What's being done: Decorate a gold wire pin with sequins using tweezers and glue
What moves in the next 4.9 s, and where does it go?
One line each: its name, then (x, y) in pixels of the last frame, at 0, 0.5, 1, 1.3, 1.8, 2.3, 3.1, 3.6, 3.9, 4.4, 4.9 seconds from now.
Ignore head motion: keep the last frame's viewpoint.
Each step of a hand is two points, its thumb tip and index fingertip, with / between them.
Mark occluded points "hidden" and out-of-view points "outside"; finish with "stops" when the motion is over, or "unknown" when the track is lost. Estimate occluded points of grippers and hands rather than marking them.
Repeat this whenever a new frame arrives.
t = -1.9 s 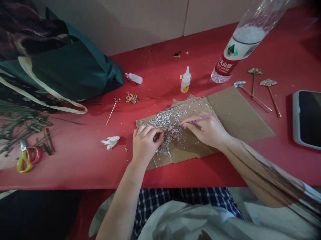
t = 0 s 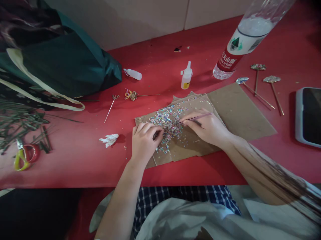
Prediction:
pink metal tweezers: (194, 118) (194, 118) (194, 118) (194, 118) (194, 118) (195, 117) (196, 117) (196, 117) (196, 117) (207, 109) (197, 116)
right hand: (185, 121)/(181, 123) (185, 120)/(181, 123) (185, 121)/(181, 124) (185, 121)/(181, 124) (184, 121)/(182, 124) (185, 119)/(182, 123) (185, 119)/(183, 124) (187, 120)/(184, 124) (186, 121)/(184, 125) (193, 113)/(191, 120) (187, 120)/(184, 124)

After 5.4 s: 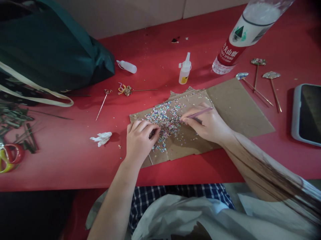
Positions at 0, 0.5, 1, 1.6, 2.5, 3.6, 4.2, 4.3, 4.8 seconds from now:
pink metal tweezers: (195, 115) (213, 101) (229, 87) (229, 86) (208, 114) (205, 118) (205, 116) stops
gold wire pin with pink-sequined head: (162, 127) (162, 127) (161, 125) (162, 124) (170, 128) stops
left hand: (159, 129)/(158, 129) (157, 129)/(158, 129) (156, 127)/(157, 126) (156, 127)/(157, 126) (164, 130)/(166, 131) stops
right hand: (184, 119)/(181, 122) (207, 101)/(201, 106) (217, 90)/(217, 95) (216, 91)/(215, 95) (191, 118)/(191, 121) (188, 122)/(189, 124) stops

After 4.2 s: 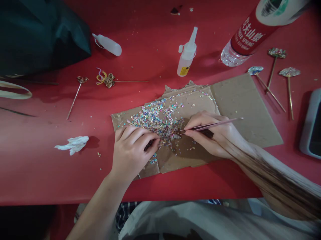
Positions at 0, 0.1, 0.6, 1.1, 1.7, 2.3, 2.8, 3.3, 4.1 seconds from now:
pink metal tweezers: (209, 126) (209, 126) (210, 125) (210, 125) (210, 125) (210, 125) (211, 124) (211, 124) (223, 111)
right hand: (187, 132)/(187, 132) (186, 132)/(187, 132) (186, 130)/(187, 132) (186, 130)/(187, 131) (187, 131)/(187, 131) (186, 131)/(187, 132) (188, 131)/(188, 133) (187, 130)/(187, 132) (201, 115)/(200, 118)

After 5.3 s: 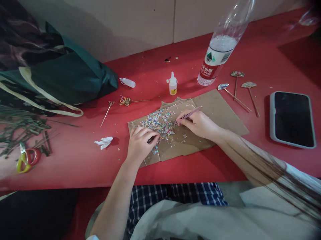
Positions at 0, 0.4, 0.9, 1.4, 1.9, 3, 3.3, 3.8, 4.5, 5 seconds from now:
pink metal tweezers: (188, 115) (188, 113) (189, 113) (203, 119) (203, 120) (203, 123) (197, 118) (186, 114) stops
gold wire pin with pink-sequined head: (161, 134) (158, 131) (152, 134) (155, 137) (158, 136) (150, 130) (148, 130) (149, 128) stops
left hand: (158, 135)/(158, 136) (154, 133)/(155, 133) (148, 135)/(148, 134) (152, 140)/(152, 139) (152, 139)/(153, 140) (146, 134)/(147, 132) stops
right hand: (179, 120)/(179, 123) (181, 117)/(179, 117) (185, 115)/(180, 111) (196, 122)/(191, 116) (196, 123)/(192, 117) (193, 124)/(194, 124) (186, 120)/(187, 121) (175, 119)/(176, 121) stops

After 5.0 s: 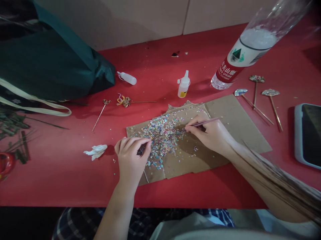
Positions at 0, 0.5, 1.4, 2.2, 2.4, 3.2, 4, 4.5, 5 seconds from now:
gold wire pin with pink-sequined head: (156, 139) (161, 141) (162, 141) (163, 141) (163, 141) (162, 141) (148, 138) (134, 137) (141, 138)
left hand: (149, 142)/(150, 142) (155, 146)/(155, 148) (157, 146)/(156, 149) (157, 146)/(156, 149) (157, 146)/(157, 149) (157, 146)/(156, 149) (140, 146)/(141, 148) (127, 144)/(127, 145) (129, 145)/(131, 145)

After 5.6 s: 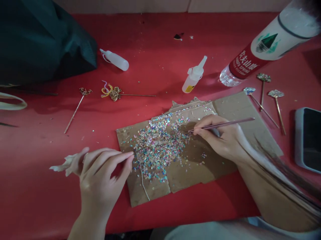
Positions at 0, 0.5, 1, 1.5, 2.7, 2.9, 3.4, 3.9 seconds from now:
pink metal tweezers: (219, 125) (209, 142) (237, 123) (219, 131) (222, 127) (221, 127) (221, 125) (207, 142)
gold wire pin with pink-sequined head: (142, 148) (153, 154) stops
left hand: (129, 156)/(132, 155) (139, 159)/(142, 161) stops
right hand: (195, 130)/(195, 133) (185, 146)/(185, 148) (201, 130)/(201, 131) (196, 133)/(197, 135) (196, 131)/(197, 134) (196, 131)/(196, 133) (195, 129)/(196, 133) (184, 148)/(185, 150)

